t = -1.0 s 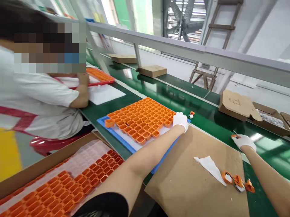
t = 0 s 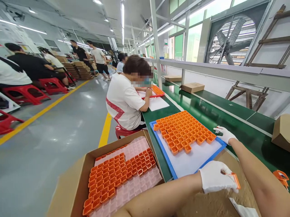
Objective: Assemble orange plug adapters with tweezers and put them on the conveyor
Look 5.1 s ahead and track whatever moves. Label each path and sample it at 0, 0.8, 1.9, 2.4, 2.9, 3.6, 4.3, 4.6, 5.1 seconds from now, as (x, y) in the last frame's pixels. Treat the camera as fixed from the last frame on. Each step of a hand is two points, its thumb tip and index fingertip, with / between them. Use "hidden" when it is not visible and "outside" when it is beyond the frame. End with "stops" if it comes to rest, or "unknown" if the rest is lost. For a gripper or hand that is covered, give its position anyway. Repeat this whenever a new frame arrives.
orange adapter shell: (235, 181) (237, 202) outside outside outside outside outside hidden outside
metal tweezers: (218, 133) (223, 130) hidden outside outside outside outside hidden outside
left hand: (238, 189)/(235, 188) (250, 216)/(239, 208) outside outside outside outside outside outside outside
right hand: (217, 135)/(215, 130) (221, 131)/(221, 128) outside outside outside outside outside outside outside

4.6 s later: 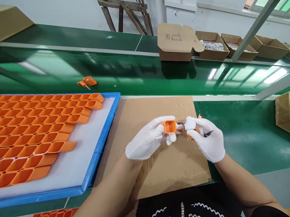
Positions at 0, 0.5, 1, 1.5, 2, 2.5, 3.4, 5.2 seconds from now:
orange adapter shell: hidden hidden (168, 129) (173, 129) (181, 130) (189, 128) (193, 148) (176, 106)
white circuit module with orange plug cap: (191, 127) (191, 127) (187, 131) (184, 132) (186, 132) (191, 133) (205, 153) (185, 106)
metal tweezers: (209, 133) (204, 137) (200, 142) (191, 148) (186, 148) (180, 153) (202, 134) (194, 101)
left hand: (165, 126)/(175, 119) (173, 139)/(172, 123) (173, 139)/(175, 124) (175, 141)/(179, 127) (179, 140)/(182, 127) (185, 137)/(184, 125) (185, 151)/(186, 140) (164, 136)/(164, 128)
right hand: (188, 131)/(188, 121) (190, 127)/(188, 117) (185, 133)/(184, 125) (187, 133)/(183, 126) (194, 135)/(184, 126) (190, 142)/(181, 123) (183, 147)/(178, 140) (181, 106)/(183, 103)

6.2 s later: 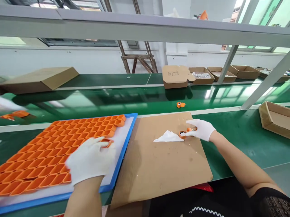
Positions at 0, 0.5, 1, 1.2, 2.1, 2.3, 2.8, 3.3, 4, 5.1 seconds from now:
orange adapter shell: (108, 143) (173, 125) (176, 132) (180, 134) (180, 137) (181, 139) (181, 135) (180, 132) (179, 133) (181, 136)
white circuit module with orange plug cap: (193, 130) (193, 133) (199, 125) (195, 133) (191, 138) (191, 137) (195, 130) (197, 130) (195, 132) (194, 137)
metal tweezers: hidden hidden (208, 124) (205, 130) (200, 140) (200, 136) (204, 130) (205, 130) (206, 133) (205, 138)
left hand: (118, 144)/(112, 147) (180, 125)/(176, 126) (186, 132)/(183, 129) (191, 133)/(189, 133) (192, 132)/(186, 140) (187, 128)/(186, 140) (186, 137)/(180, 122) (181, 131)/(186, 128) (186, 135)/(178, 129) (187, 136)/(184, 128)
right hand: (186, 134)/(187, 123) (193, 137)/(188, 129) (194, 125)/(197, 119) (189, 135)/(194, 128) (188, 137)/(185, 131) (188, 137)/(185, 131) (194, 130)/(191, 123) (195, 129)/(192, 123) (194, 131)/(191, 124) (192, 133)/(189, 127)

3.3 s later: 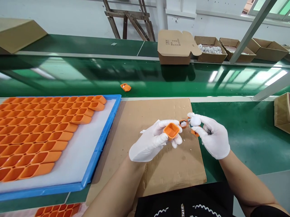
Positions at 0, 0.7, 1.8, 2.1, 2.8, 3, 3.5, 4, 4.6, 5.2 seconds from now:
orange adapter shell: (171, 130) (172, 129) (174, 133) (174, 134) (175, 131) (174, 130) (175, 133) (176, 136) stops
white circuit module with orange plug cap: (195, 124) (193, 127) (191, 134) (188, 134) (191, 130) (190, 129) (187, 133) (184, 135) stops
metal tweezers: (208, 130) (208, 136) (206, 145) (202, 146) (204, 143) (205, 143) (201, 146) (196, 147) (191, 149) (189, 150)
left hand: (171, 133)/(180, 126) (180, 135)/(169, 127) (181, 135)/(178, 125) (177, 135)/(180, 125) (176, 133)/(181, 121) (181, 134)/(178, 120) (180, 135)/(182, 126) (180, 136)/(185, 128) (181, 137)/(185, 129) (183, 137)/(185, 126)
right hand: (194, 127)/(190, 118) (191, 130)/(188, 121) (189, 133)/(185, 126) (186, 134)/(182, 127) (190, 130)/(185, 123) (191, 129)/(187, 124) (188, 133)/(184, 126) (195, 135)/(183, 127) (199, 142)/(183, 127) (198, 139)/(184, 126)

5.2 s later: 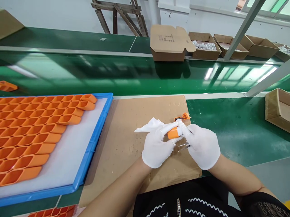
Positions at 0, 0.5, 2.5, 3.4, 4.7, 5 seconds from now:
orange adapter shell: (173, 133) (173, 132) (164, 127) (164, 125) (171, 133) (171, 133)
white circuit module with orange plug cap: (180, 131) (179, 130) (179, 128) (189, 123) (182, 133) (181, 132)
metal tweezers: (184, 146) (183, 146) (194, 145) (206, 135) (199, 147) (196, 147)
left hand: (178, 134)/(179, 123) (179, 134)/(179, 122) (174, 129)/(168, 119) (170, 129)/(169, 119) (178, 136)/(179, 125) (179, 135)/(179, 125)
right hand: (192, 135)/(179, 123) (192, 133)/(179, 120) (177, 135)/(176, 115) (188, 126)/(184, 118) (185, 133)/(179, 121) (185, 131)/(179, 121)

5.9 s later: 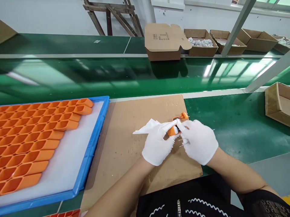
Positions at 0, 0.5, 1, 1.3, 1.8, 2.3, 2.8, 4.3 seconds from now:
orange adapter shell: (173, 130) (174, 135) (174, 138) (174, 135) (175, 132) (175, 134) (175, 134) (174, 132)
white circuit module with orange plug cap: (177, 130) (182, 139) (186, 143) (184, 141) (178, 131) (179, 133) (183, 137) (181, 143)
metal tweezers: (183, 142) (195, 128) (190, 131) (190, 129) (191, 135) (191, 134) (193, 126) (187, 150)
left hand: (175, 133)/(179, 122) (177, 136)/(178, 128) (179, 137)/(184, 128) (178, 134)/(184, 127) (177, 131)/(181, 124) (175, 132)/(182, 124) (178, 134)/(181, 125) (177, 135)/(176, 123)
right hand: (184, 135)/(177, 122) (177, 137)/(171, 129) (173, 140)/(177, 141) (173, 134)/(180, 138) (184, 134)/(190, 141) (183, 134)/(189, 141) (180, 129)/(181, 130) (174, 131)/(174, 136)

